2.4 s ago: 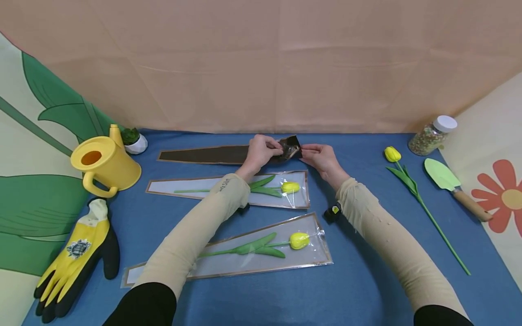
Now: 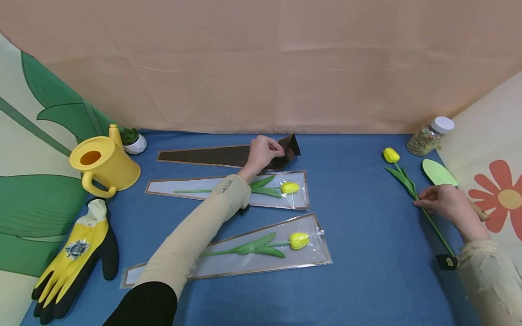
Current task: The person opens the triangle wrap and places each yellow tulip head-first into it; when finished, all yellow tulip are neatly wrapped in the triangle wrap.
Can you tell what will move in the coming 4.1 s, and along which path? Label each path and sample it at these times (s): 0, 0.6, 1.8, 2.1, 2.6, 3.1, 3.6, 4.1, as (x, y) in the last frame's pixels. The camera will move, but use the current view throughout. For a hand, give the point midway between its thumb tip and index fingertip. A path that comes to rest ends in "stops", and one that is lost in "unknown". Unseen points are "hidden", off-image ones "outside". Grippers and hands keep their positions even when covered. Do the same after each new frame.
yellow tulip with green stem: (418, 201) (415, 182) (401, 138) (386, 133) (367, 130) (356, 131) (341, 137) (339, 140)
right hand: (414, 203) (406, 185) (392, 138) (378, 133) (356, 129) (347, 131) (334, 137) (334, 141)

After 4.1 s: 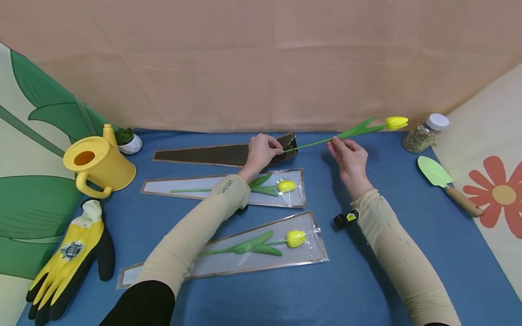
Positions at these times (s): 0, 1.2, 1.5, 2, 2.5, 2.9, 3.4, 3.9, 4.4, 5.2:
yellow tulip with green stem: (336, 138) (317, 143) (312, 144) (302, 145) (296, 145) (292, 147) (288, 151) (288, 160) stops
right hand: (330, 139) (314, 146) (308, 147) (300, 146) (294, 146) (293, 148) (294, 151) (314, 155) (331, 155) (326, 148)

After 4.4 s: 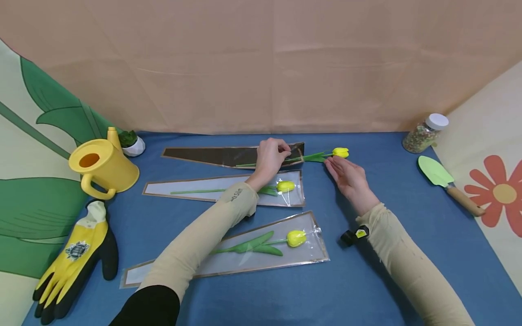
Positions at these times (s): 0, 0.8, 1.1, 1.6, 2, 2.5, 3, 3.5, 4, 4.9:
yellow tulip with green stem: (288, 161) (287, 157) (289, 157) (283, 156) (276, 157) (269, 158) (261, 160) (257, 160) stops
right hand: (331, 156) (326, 149) (327, 148) (322, 150) (321, 149) (313, 148) (305, 149) (298, 151) (304, 149) (319, 150)

